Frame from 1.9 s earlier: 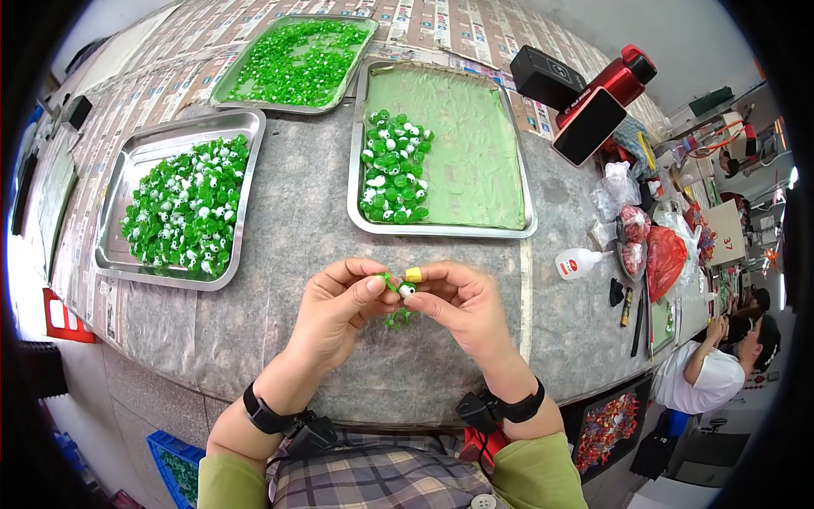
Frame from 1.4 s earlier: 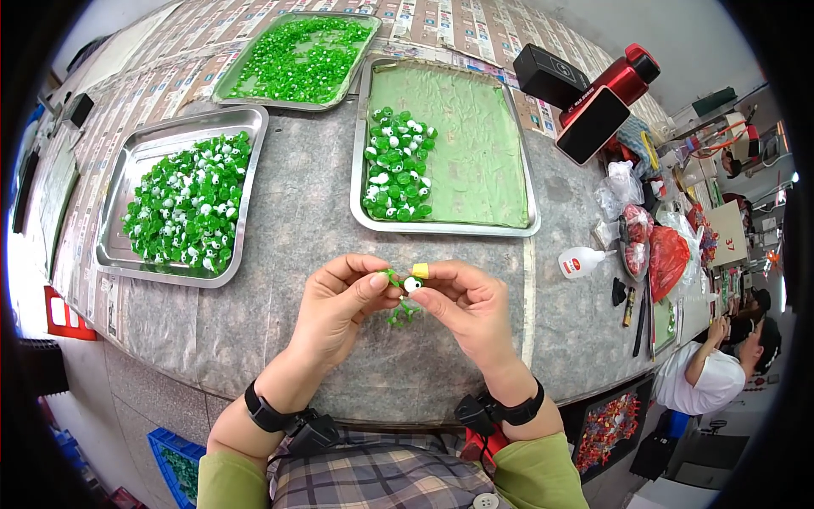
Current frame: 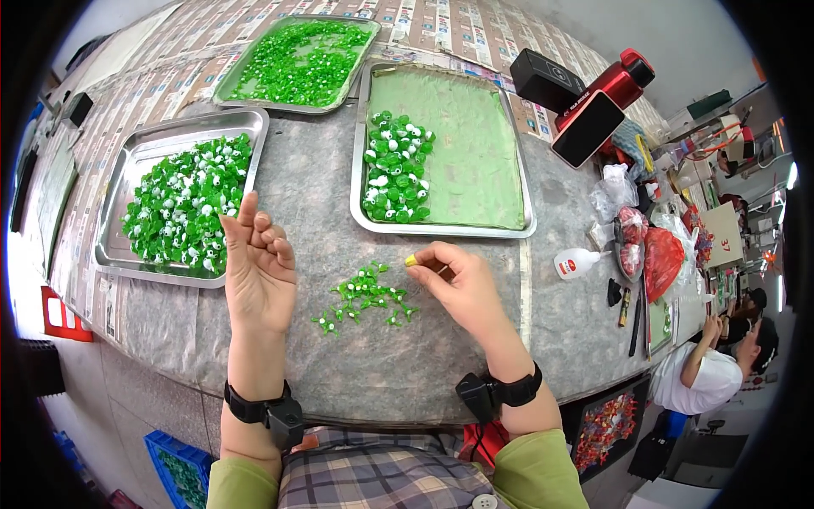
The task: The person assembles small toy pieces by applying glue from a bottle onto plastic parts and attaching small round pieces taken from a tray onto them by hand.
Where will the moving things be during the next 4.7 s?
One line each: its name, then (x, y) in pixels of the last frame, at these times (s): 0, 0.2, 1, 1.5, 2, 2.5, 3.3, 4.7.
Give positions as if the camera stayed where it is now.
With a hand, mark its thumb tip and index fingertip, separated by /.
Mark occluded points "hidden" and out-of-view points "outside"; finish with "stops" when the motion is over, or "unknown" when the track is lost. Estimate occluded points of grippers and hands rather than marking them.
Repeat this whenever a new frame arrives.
white plastic glue bottle: (575, 263) (575, 263) (575, 263) (573, 259) (532, 279) (493, 297) (505, 294) (569, 260)
small green plastic sprig: hidden hidden (386, 285) (383, 274) (387, 278) (387, 277) (387, 276) (373, 270)
left hand: (225, 221)/(253, 197) (263, 223)/(293, 209) (373, 277)/(384, 279) (371, 274)/(379, 265) (372, 276)/(378, 272) unknown
right hand: (417, 273)/(418, 264) (395, 271)/(399, 259) (467, 278)/(470, 267) (556, 262)/(572, 251) (525, 308)/(550, 259) (463, 322)/(510, 277) (485, 317)/(520, 276) (488, 223)/(492, 213)

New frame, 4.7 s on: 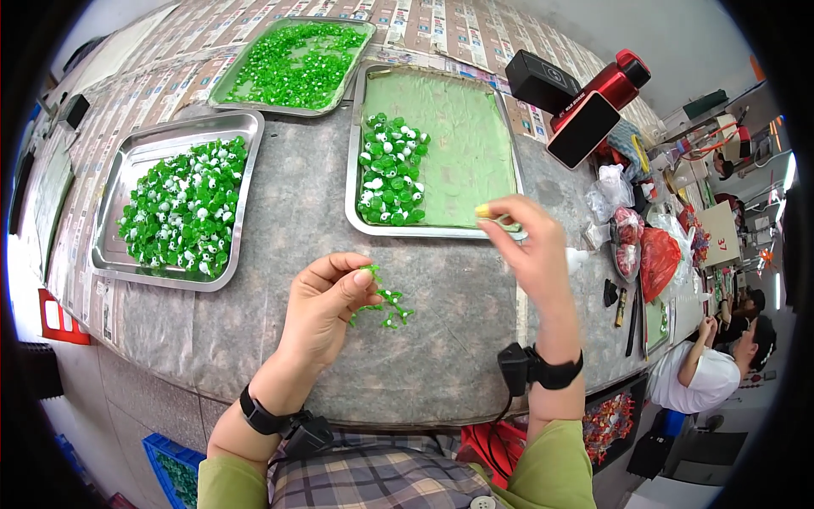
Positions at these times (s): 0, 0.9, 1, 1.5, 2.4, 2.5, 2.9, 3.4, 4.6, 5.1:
white plastic glue bottle: (575, 261) (575, 261) (575, 261) (575, 261) (575, 261) (575, 261) (575, 261) (575, 261) (497, 310) (504, 303)
small green plastic sprig: (373, 272) (395, 290) (394, 289) (400, 287) (309, 238) (270, 216) hidden hidden hidden hidden
round green and white panda piece: hidden (413, 291) (412, 290) (414, 290) (318, 238) (277, 219) hidden hidden hidden hidden
small green plastic sprig: hidden hidden hidden hidden hidden hidden (407, 309) (387, 284) hidden (392, 285)
left hand: (363, 275)/(367, 264) (384, 288)/(392, 279) (384, 287)/(391, 279) (387, 289)/(390, 279) (307, 254)/(312, 239) (271, 239)/(283, 223) (387, 289)/(391, 274) (386, 289)/(389, 276) unknown
right hand: (489, 225)/(493, 215) (424, 292)/(414, 280) (424, 294)/(413, 279) (425, 299)/(424, 277) (425, 284)/(425, 271) (423, 291)/(428, 278) (424, 316)/(429, 304) (603, 260)/(622, 249) (465, 334)/(516, 291) (477, 326)/(523, 284)

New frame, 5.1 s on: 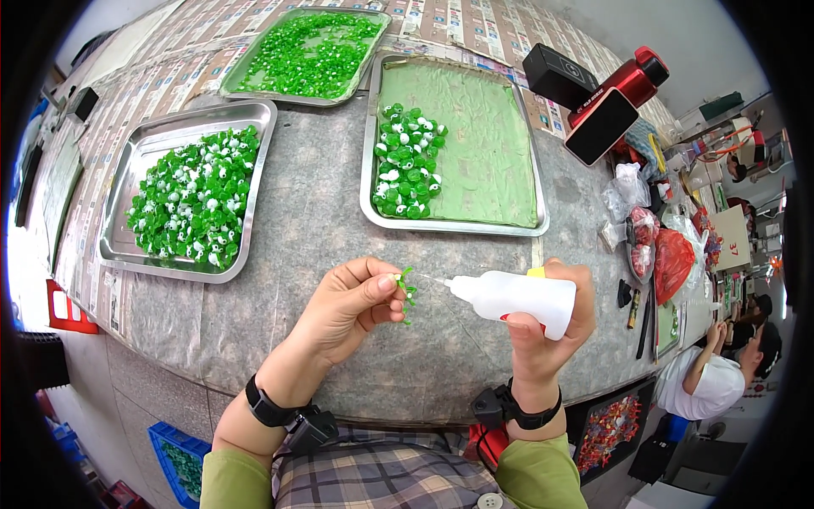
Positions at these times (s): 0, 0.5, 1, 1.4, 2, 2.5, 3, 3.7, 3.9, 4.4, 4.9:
white plastic glue bottle: (516, 300) (516, 306) (564, 282) (569, 261) stops
small green plastic sprig: (402, 280) (399, 280) (398, 275) (390, 267) (390, 265) (407, 288) (415, 304) (411, 287) (413, 292) (405, 280) hidden
round green and white panda piece: hidden hidden hidden hidden (438, 189) (424, 284) (423, 291) (421, 286) (423, 290) (417, 277) hidden
left hand: (387, 276)/(394, 279) (389, 279)/(392, 269) (386, 277)/(389, 263) (379, 271)/(383, 257) (378, 266)/(382, 255) (398, 284)/(403, 274) (406, 304)/(409, 293) (403, 292)/(402, 283) (406, 299)/(405, 288) (390, 285)/(384, 277) (313, 230)/(331, 223)
right hand: (489, 324)/(537, 281) (500, 327)/(537, 288) (555, 293)/(577, 263) (563, 262)/(578, 241) (444, 198)/(447, 182) (439, 293)/(436, 263) (439, 289)/(429, 272) (430, 296)/(428, 276) (433, 292)/(422, 271) (433, 281)/(421, 269) (420, 302)/(428, 296)

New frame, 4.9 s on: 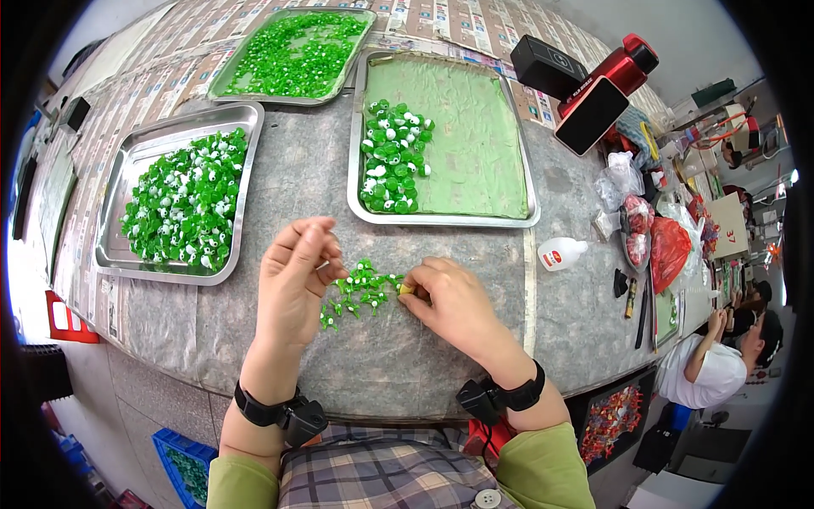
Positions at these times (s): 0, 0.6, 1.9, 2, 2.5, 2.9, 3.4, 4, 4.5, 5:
white plastic glue bottle: (560, 253) (560, 253) (506, 286) (497, 287) (499, 285) (505, 282) (492, 287) (580, 231) (566, 250) (566, 250)
small green plastic sprig: (403, 289) (399, 275) (387, 271) (387, 271) (385, 269) (389, 270) (384, 268) (377, 265) stops
left hand: (300, 228)/(317, 220) (380, 269)/(383, 255) (369, 270)/(376, 265) stops
right hand: (411, 298)/(419, 291) (413, 291)/(425, 284) (485, 312)/(528, 261) (471, 318)/(517, 270) (472, 310)/(516, 268) (483, 301)/(524, 264) (477, 304)/(514, 272) (574, 237)/(585, 216) (538, 204)/(559, 182) (437, 200)/(443, 169)

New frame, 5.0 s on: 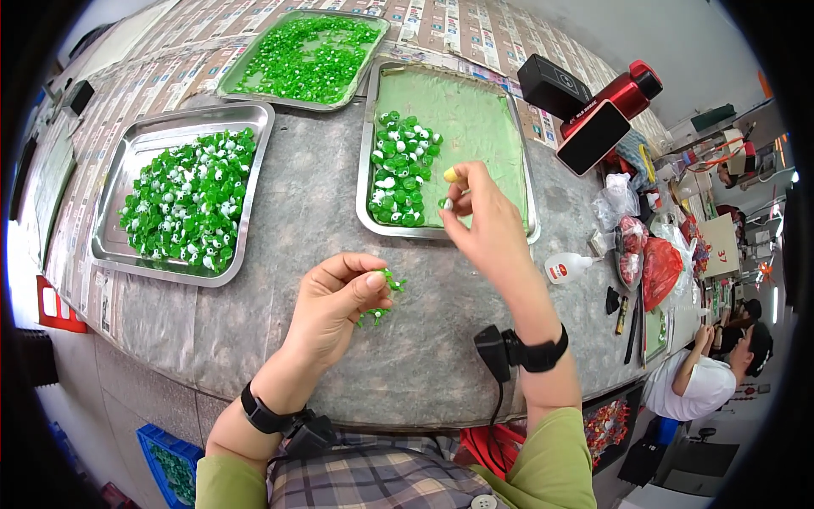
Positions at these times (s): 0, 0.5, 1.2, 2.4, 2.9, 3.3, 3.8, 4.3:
small green plastic sprig: (387, 276) (410, 303) (406, 290) hidden hidden hidden hidden hidden
round green and white panda piece: (446, 204) (417, 292) (421, 291) hidden hidden hidden hidden hidden
pile of small green plastic sprigs: (379, 307) (379, 307) (379, 307) (379, 307) (367, 293) (409, 293) stops
left hand: (373, 276)/(379, 267) (402, 302)/(405, 292) (393, 290)/(392, 281) (229, 220)/(256, 200) (247, 217)/(275, 202) (272, 220)/(299, 210) (308, 230)/(330, 225) (336, 241)/(356, 241)
right hand: (446, 216)/(453, 186) (424, 307)/(430, 258) (430, 301)/(430, 283) (399, 306)/(395, 283) (338, 367)/(318, 312) (410, 325)/(407, 277) (443, 276)/(431, 263) (437, 276)/(442, 270)

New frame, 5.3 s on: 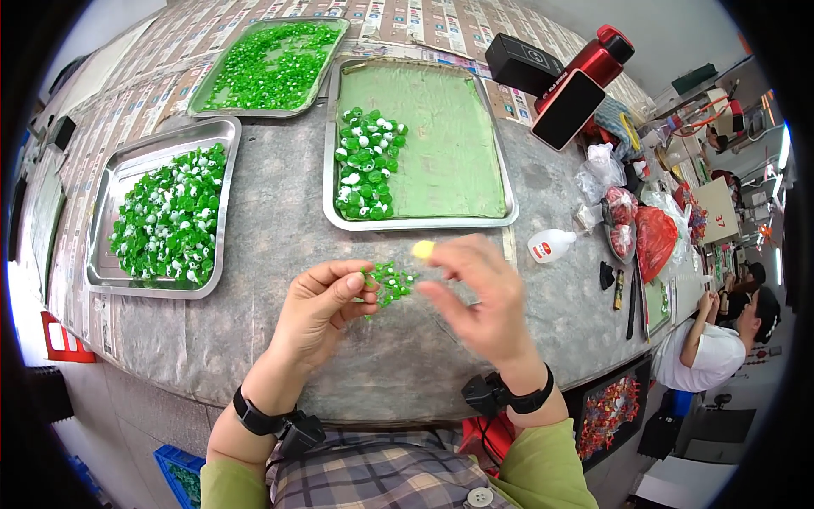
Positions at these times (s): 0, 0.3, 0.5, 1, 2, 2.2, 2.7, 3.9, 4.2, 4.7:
white plastic glue bottle: (549, 246) (549, 246) (550, 246) (518, 267) (485, 286) (482, 286) (482, 291) (547, 247) stops
small green plastic sprig: (368, 275) (357, 264) (363, 265) (365, 278) (370, 280) (369, 279) (366, 277) (356, 265) (353, 259) (368, 281)
round green and white panda piece: hidden hidden hidden hidden hidden hidden hidden hidden (386, 209) (397, 283)
left hand: (357, 280)/(372, 270) (346, 264)/(357, 252) (350, 270)/(358, 259) (352, 277)/(359, 272) (356, 280)/(360, 280) (355, 279)/(360, 281) (355, 277)/(358, 269) (344, 269)/(347, 257) (340, 263)/(343, 252) (355, 280)/(360, 270)
right hand: (431, 278)/(437, 269) (593, 246)/(609, 233) (539, 252)/(554, 233) (505, 300)/(541, 243) (457, 317)/(505, 264) (454, 314)/(503, 261) (464, 318)/(503, 270) (561, 227)/(585, 212) (394, 216)/(398, 203) (410, 288)/(409, 235)

